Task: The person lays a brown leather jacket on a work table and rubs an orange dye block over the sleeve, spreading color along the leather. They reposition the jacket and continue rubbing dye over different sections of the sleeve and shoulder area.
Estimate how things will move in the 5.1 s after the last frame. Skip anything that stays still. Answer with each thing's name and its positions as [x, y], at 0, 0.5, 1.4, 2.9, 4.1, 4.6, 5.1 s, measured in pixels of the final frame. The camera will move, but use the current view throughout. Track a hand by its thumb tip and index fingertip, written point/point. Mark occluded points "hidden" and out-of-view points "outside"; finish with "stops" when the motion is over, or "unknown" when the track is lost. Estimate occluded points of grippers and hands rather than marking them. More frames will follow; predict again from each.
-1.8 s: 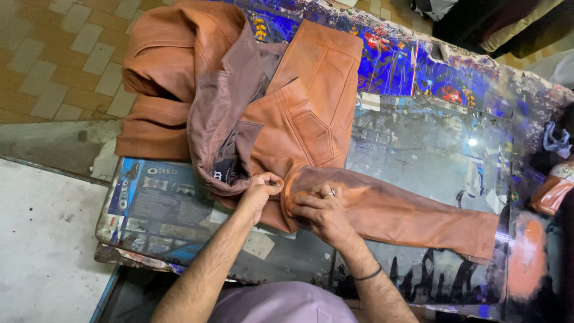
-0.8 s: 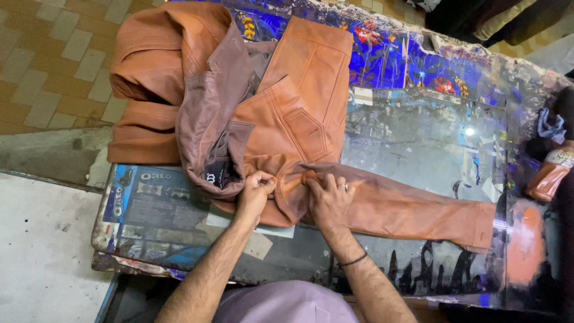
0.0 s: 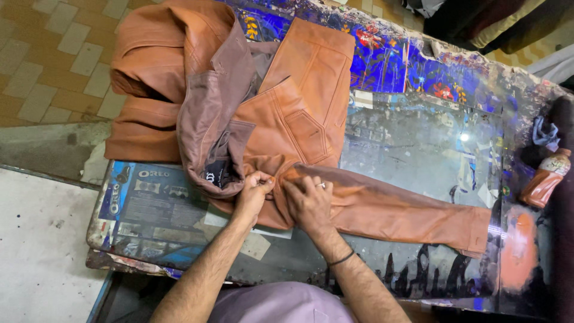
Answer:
orange dye sponge block: [291, 182] [303, 185] [304, 188] [341, 191] [283, 192] [284, 186] [283, 187]
left hand: [274, 178]/[274, 182] [274, 178]/[275, 181] [262, 173]/[263, 174] [269, 198]/[269, 176] [266, 206]/[265, 179] [264, 205]/[263, 180] [262, 209]/[261, 181]
right hand: [292, 192]/[285, 180] [305, 197]/[299, 187] [304, 204]/[298, 191] [341, 205]/[346, 194] [290, 203]/[283, 192] [283, 201]/[278, 193] [285, 208]/[278, 200]

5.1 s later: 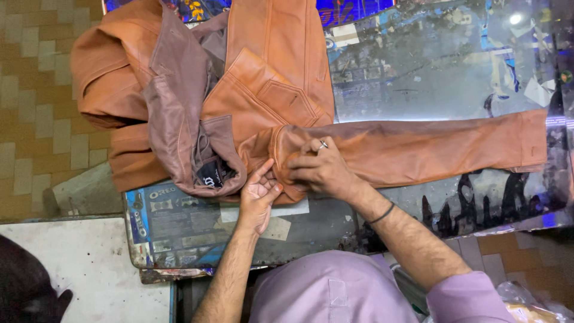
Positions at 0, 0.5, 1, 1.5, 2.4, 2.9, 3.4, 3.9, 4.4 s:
brown leather jacket: [251, 108] [251, 106] [250, 103] [245, 104] [252, 99] [259, 102] stops
orange dye sponge block: [292, 161] [304, 161] [296, 145] [324, 162] [391, 124] [335, 177] [318, 167] [314, 178] [334, 177]
left hand: [281, 188]/[273, 162] [283, 187]/[269, 158] [282, 184]/[261, 150] [285, 186]/[268, 162] [301, 178]/[295, 183] [304, 183]/[303, 175] [303, 183]/[304, 171] [304, 183]/[305, 172] [305, 184]/[303, 166]
right hand: [302, 181]/[291, 177] [313, 181]/[304, 171] [303, 163]/[292, 157] [336, 173]/[324, 167] [405, 127]/[409, 113] [343, 190]/[336, 184] [331, 181]/[317, 173] [331, 185]/[317, 179] [349, 187]/[329, 186]

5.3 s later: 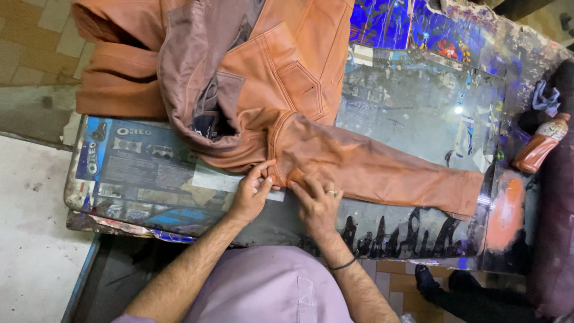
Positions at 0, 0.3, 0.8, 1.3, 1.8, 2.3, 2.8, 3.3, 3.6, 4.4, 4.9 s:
brown leather jacket: [260, 84] [259, 83] [255, 82] [253, 82] [256, 83] [256, 83] [256, 83] [258, 84] [257, 83] [255, 82] [248, 83]
orange dye sponge block: [297, 179] [337, 176] [313, 179] [306, 182] [321, 180] [293, 176] [287, 184] [289, 173] [312, 149] [308, 179] [312, 155]
left hand: [272, 178]/[275, 161] [271, 181]/[272, 164] [269, 182]/[269, 165] [268, 183]/[267, 165] [271, 181]/[270, 164] [269, 181]/[270, 164] [269, 182]/[269, 165] [270, 182]/[269, 166] [269, 181]/[267, 163] [264, 182]/[262, 164] [257, 183]/[254, 164]
right hand: [308, 197]/[296, 184] [333, 187]/[335, 177] [313, 195]/[305, 178] [308, 197]/[302, 180] [315, 193]/[311, 179] [298, 196]/[289, 179] [287, 186]/[287, 176] [295, 189]/[287, 176] [310, 167]/[303, 156] [316, 190]/[308, 180] [306, 171]/[300, 160]

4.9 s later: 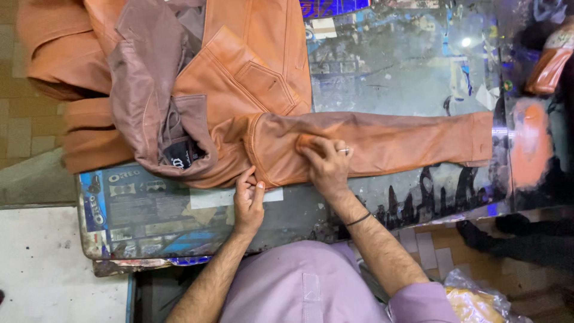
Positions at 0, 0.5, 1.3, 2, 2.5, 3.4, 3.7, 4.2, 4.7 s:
brown leather jacket: [224, 92] [224, 89] [221, 95] [222, 94] [220, 91] [209, 95] [197, 96] [190, 100] [188, 98]
orange dye sponge block: [306, 144] [289, 136] [291, 133] [271, 124] [293, 177] [424, 161] [508, 158] [425, 155] [352, 153]
left hand: [262, 186]/[254, 168] [257, 184]/[246, 166] [236, 160]/[227, 146] [231, 152]/[228, 140] [232, 151]/[226, 139] [207, 157]/[201, 142] [198, 160]/[188, 142] [201, 155]/[191, 135] [198, 152]/[183, 133]
right hand: [305, 161]/[295, 152] [294, 152]/[286, 143] [292, 153]/[287, 142] [275, 145]/[265, 133] [298, 195]/[288, 183] [416, 172]/[426, 161] [497, 165]/[517, 157] [423, 168]/[429, 157] [361, 158]/[352, 150]

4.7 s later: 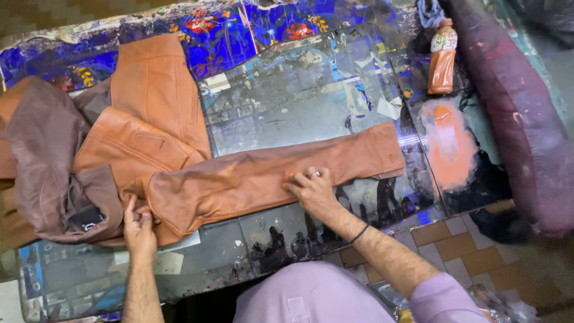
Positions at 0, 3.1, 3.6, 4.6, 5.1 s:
brown leather jacket: [133, 160] hidden [160, 173] [174, 175] [172, 173]
blue stained rag: [430, 13] [380, 52] [379, 49] [373, 54] [372, 61]
right hand: [302, 184]/[291, 178] [386, 65]/[397, 69] [395, 63]/[383, 58] [382, 74]/[375, 64] [375, 71]/[372, 66]

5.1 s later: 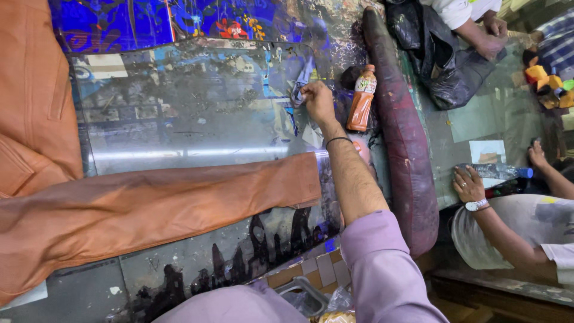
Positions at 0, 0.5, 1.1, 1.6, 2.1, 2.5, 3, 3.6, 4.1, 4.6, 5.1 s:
brown leather jacket: [14, 171] [8, 169] outside outside outside outside [12, 177] [13, 188] [9, 189] [28, 183] [16, 158]
right hand: [302, 90]/[300, 85] [324, 112]/[330, 103] [321, 151]/[328, 143] [327, 149]/[332, 139] [318, 112]/[327, 102] [357, 116]/[370, 108] [359, 199]/[351, 183] [344, 189]/[345, 187] [334, 180]/[339, 165] [315, 156]/[325, 147] [337, 203]/[336, 197]

